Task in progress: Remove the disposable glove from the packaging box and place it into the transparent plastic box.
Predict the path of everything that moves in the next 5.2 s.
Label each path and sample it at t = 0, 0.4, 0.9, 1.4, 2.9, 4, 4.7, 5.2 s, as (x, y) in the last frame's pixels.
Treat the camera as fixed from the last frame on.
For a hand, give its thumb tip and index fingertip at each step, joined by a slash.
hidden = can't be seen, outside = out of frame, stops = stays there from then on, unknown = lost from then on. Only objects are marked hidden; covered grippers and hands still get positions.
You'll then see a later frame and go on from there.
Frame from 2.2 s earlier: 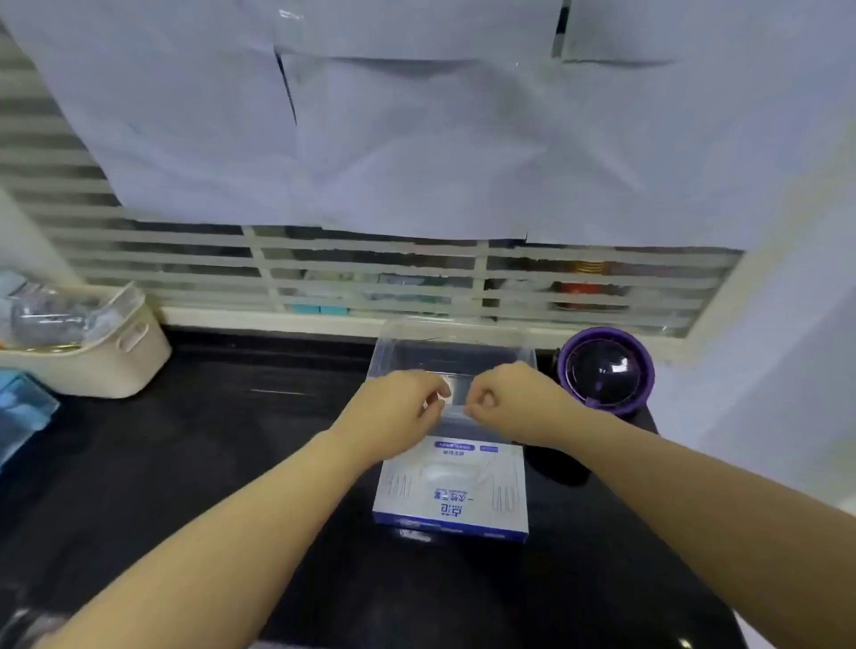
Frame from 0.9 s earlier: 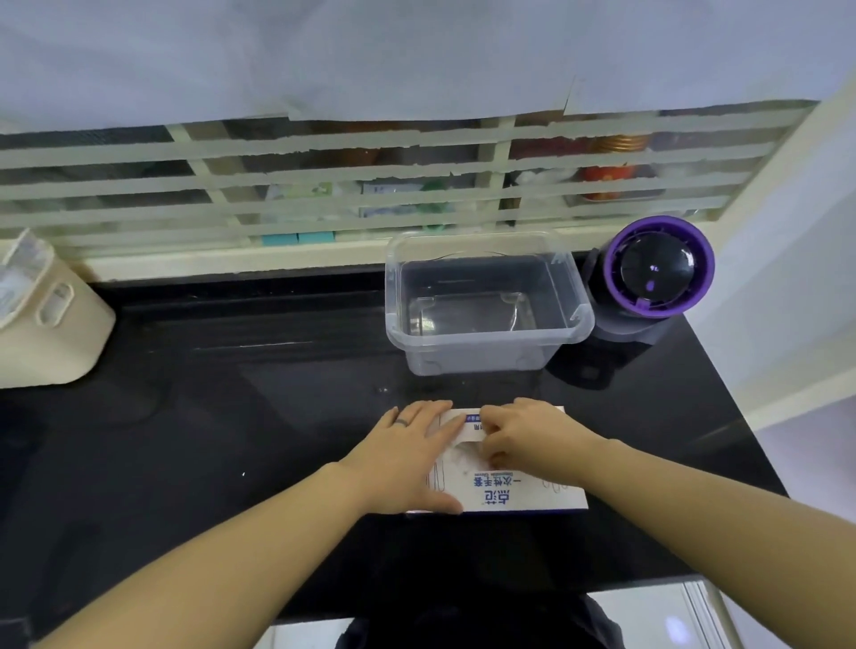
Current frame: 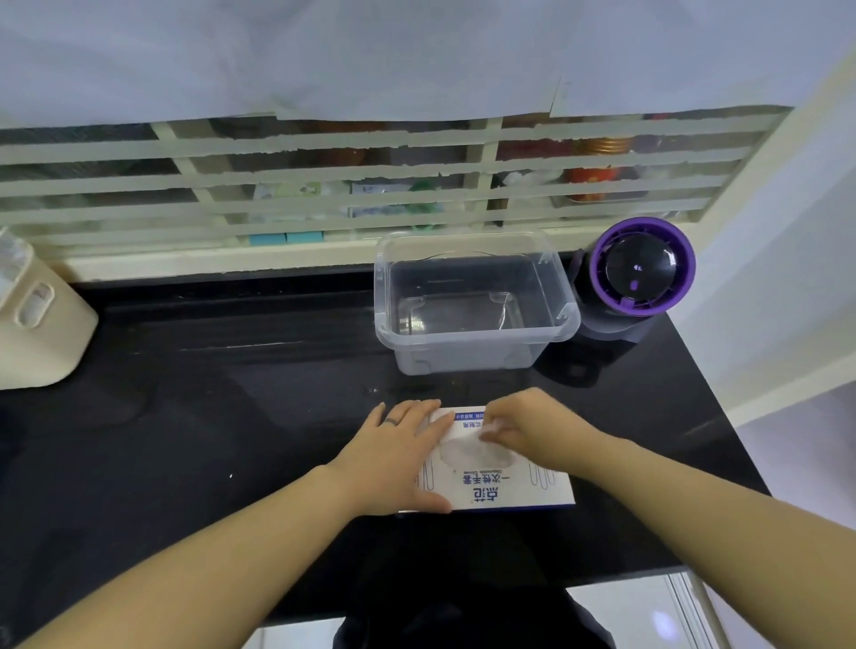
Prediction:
clear disposable glove: (475, 446) (497, 353) (482, 244) (462, 217) (482, 314) (461, 324) stops
left hand: (453, 499)/(452, 402) (449, 518)/(455, 419) (461, 241)/(474, 249) (426, 202)/(454, 209) (418, 317)/(428, 292) (422, 344)/(422, 339) (441, 319)/(443, 307) (428, 511)/(452, 417)
right hand: (476, 431)/(488, 436) (519, 305)/(521, 320) (524, 238)/(515, 230) (547, 194)/(512, 218) (535, 321)/(517, 253) (506, 327)/(488, 317) (481, 321)/(473, 319) (483, 468)/(444, 456)

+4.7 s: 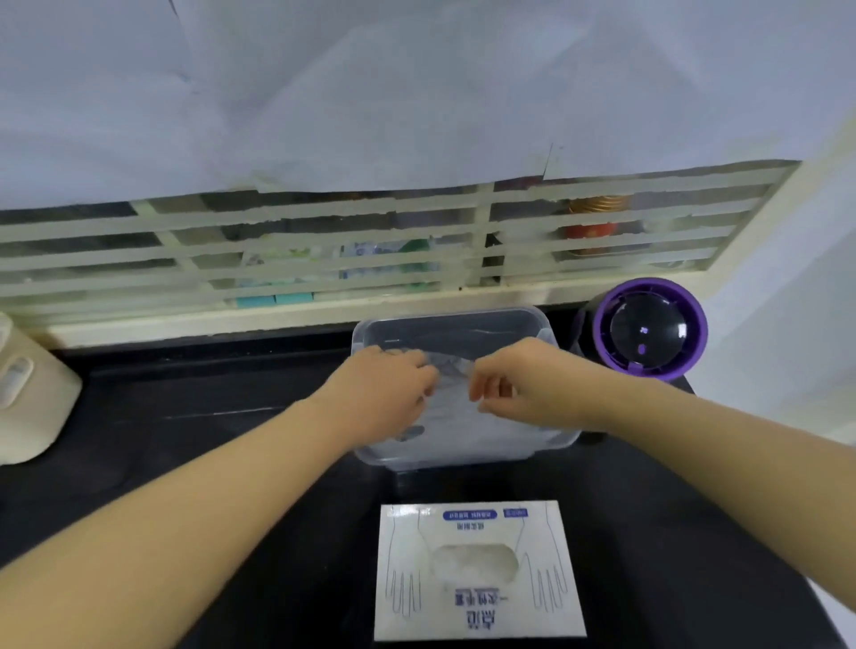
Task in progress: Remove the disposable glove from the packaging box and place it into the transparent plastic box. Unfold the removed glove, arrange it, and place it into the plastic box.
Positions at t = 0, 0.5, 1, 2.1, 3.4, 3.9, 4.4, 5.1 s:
clear disposable glove: hidden hidden hidden (470, 561) (487, 388) (542, 315) (503, 345) (441, 271)
clear disposable glove: hidden hidden hidden hidden (414, 332) (318, 351) (245, 405) (300, 351)
left hand: (434, 393)/(437, 377) (421, 619)/(448, 501) (421, 627)/(449, 498) (421, 631)/(448, 498) (420, 320)/(446, 317) (347, 333)/(342, 318) (376, 271)/(396, 321) (375, 257)/(356, 283)
right hand: (475, 402)/(467, 397) (483, 561)/(440, 547) (506, 579)/(506, 579) (471, 541)/(477, 537) (520, 354)/(495, 364) (580, 277)/(535, 288) (522, 306)/(487, 320) (518, 241)/(491, 252)

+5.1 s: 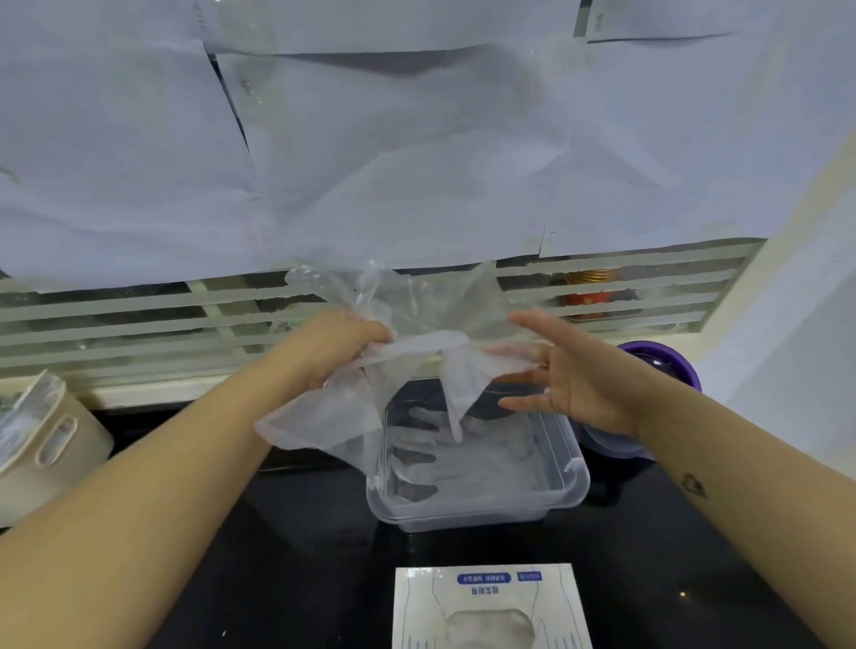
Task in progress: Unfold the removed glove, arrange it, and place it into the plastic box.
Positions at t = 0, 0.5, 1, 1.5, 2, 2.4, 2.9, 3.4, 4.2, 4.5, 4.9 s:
clear disposable glove: (452, 341) (458, 375) (456, 429) (467, 354) (465, 426) (479, 434) (472, 452) (474, 455) (468, 471) stops
clear disposable glove: (328, 412) (324, 450) (335, 458) (319, 420) (351, 491) (370, 512) (401, 510) (415, 503) (402, 397) (419, 360) (427, 372)
left hand: (395, 328)/(379, 351) (405, 374)/(389, 397) (417, 381)/(400, 362) (410, 380)/(421, 341) (396, 392)/(424, 379) (435, 454)/(461, 448) (431, 472)/(448, 454) (458, 494)/(450, 452) (428, 303)/(449, 331) (388, 266)/(420, 262) (373, 291)/(417, 287)
right hand: (517, 318)/(495, 324) (500, 381)/(515, 371) (502, 403)/(508, 390) (481, 330)/(477, 331) (518, 406)/(524, 390) (524, 417)/(517, 389) (497, 463)/(480, 440) (498, 484)/(476, 426) (478, 377)/(457, 365) (499, 356)/(484, 356) (463, 389)/(448, 384)

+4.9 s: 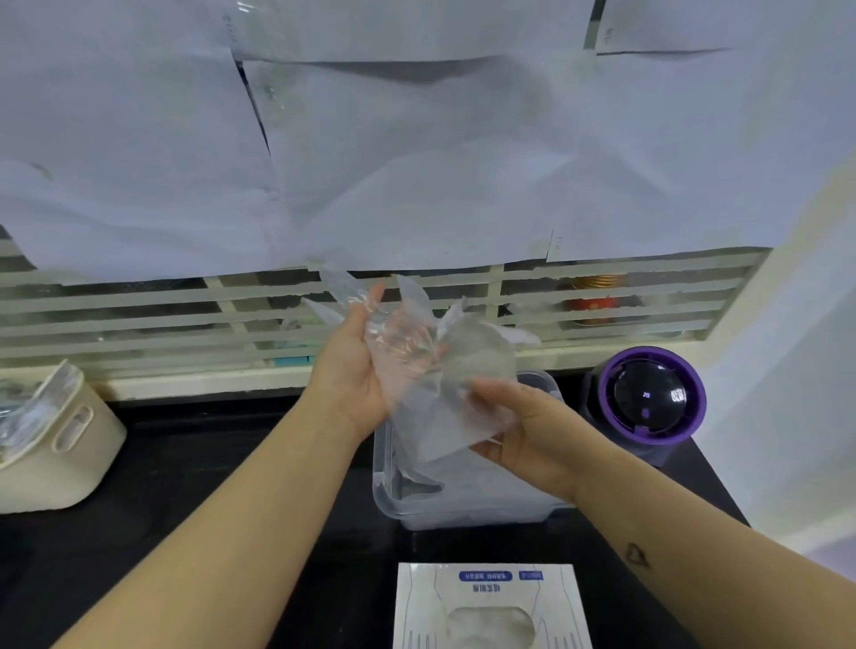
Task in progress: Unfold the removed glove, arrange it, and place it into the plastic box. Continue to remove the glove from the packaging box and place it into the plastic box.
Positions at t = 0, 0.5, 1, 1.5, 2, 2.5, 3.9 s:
clear disposable glove: (435, 368) (470, 378) (444, 350) (450, 367) (445, 386) (448, 359) (479, 444)
left hand: (385, 288)/(427, 286) (377, 332)/(395, 334) (392, 301)/(459, 325) (388, 335)/(479, 397) (446, 343)/(461, 376) (410, 329)/(431, 312) (454, 465)/(462, 453)
right hand: (469, 385)/(455, 381) (512, 345)/(489, 339) (494, 415)/(498, 418) (499, 396)/(496, 408) (491, 425)/(484, 436) (506, 362)/(476, 380) (515, 416)/(497, 405)

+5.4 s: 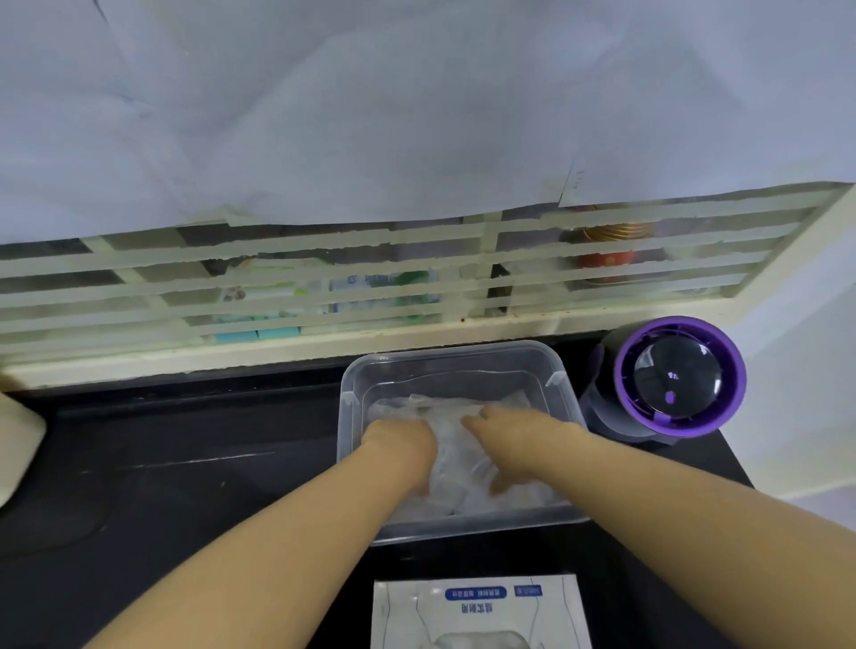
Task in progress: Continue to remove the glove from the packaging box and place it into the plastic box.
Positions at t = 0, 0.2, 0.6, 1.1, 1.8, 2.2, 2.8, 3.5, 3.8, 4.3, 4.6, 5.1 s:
clear disposable glove: (461, 448) (457, 514) stops
clear disposable glove: hidden hidden hidden outside (516, 626) (510, 627) (397, 441) hidden (463, 460) (393, 382) (356, 362) (345, 365)
left hand: (422, 474)/(418, 446) (444, 471)/(461, 442) outside/(460, 604) outside/(452, 575) (480, 572)/(418, 408) (449, 387)/(449, 402) (405, 289)/(393, 321) (333, 337)/(479, 442) (417, 350)/(449, 353) (371, 297)/(413, 299) (325, 268)/(395, 281) (311, 254)/(369, 256)
right hand: (493, 486)/(462, 417) (463, 456)/(448, 425) outside outside (552, 425)/(506, 438) (515, 474)/(464, 482) (472, 387)/(451, 394) (476, 399)/(480, 378) (500, 490)/(486, 444) (493, 392)/(548, 237) (489, 354)/(523, 217) (467, 340)/(443, 236)

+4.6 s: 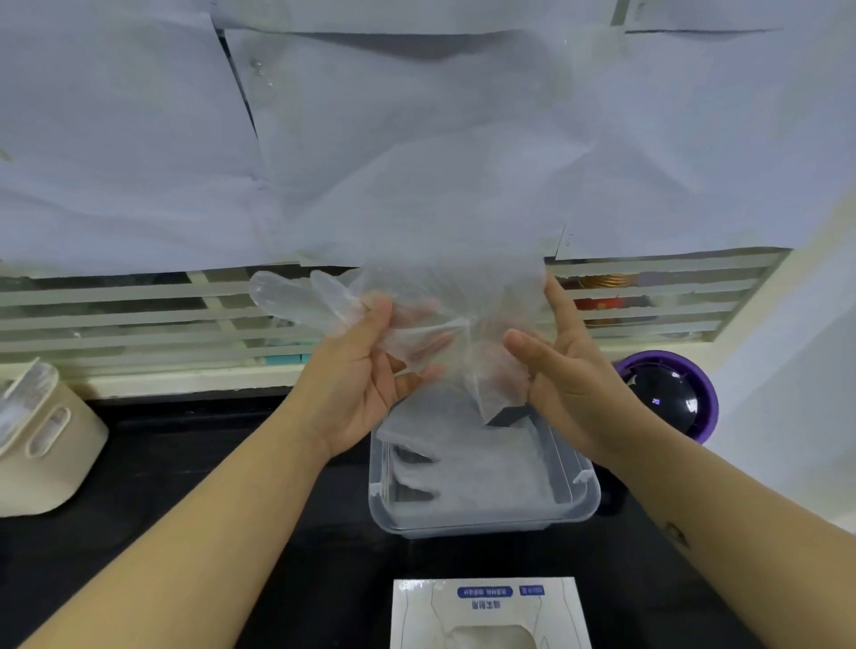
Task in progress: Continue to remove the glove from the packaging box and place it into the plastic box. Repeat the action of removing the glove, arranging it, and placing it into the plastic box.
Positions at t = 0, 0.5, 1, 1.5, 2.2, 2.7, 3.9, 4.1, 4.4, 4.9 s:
white and blue glove box: (488, 620) (488, 620) (488, 620) (488, 620) (488, 620) (488, 620) (493, 647) stops
clear disposable glove: (435, 328) (435, 323) (467, 443) (480, 451) (468, 457) (460, 490) stops
clear disposable glove: hidden hidden hidden hidden hidden hidden (510, 619) (516, 552) (535, 438) (516, 435)
left hand: (386, 294)/(433, 306) (386, 281)/(418, 286) (424, 388)/(440, 363) (452, 469)/(469, 456) (441, 484)/(443, 437) (458, 463)/(467, 450) outside/(465, 582) (492, 642)/(496, 593) (467, 416)/(429, 349) (495, 420)/(480, 340)
right hand: (503, 349)/(526, 263) (486, 347)/(471, 274) (509, 444)/(492, 383) (519, 465)/(500, 425) (483, 506)/(486, 433) (477, 464)/(468, 445) (500, 535)/(483, 532) (522, 456)/(527, 476) (551, 406)/(556, 424) (511, 419)/(511, 424)

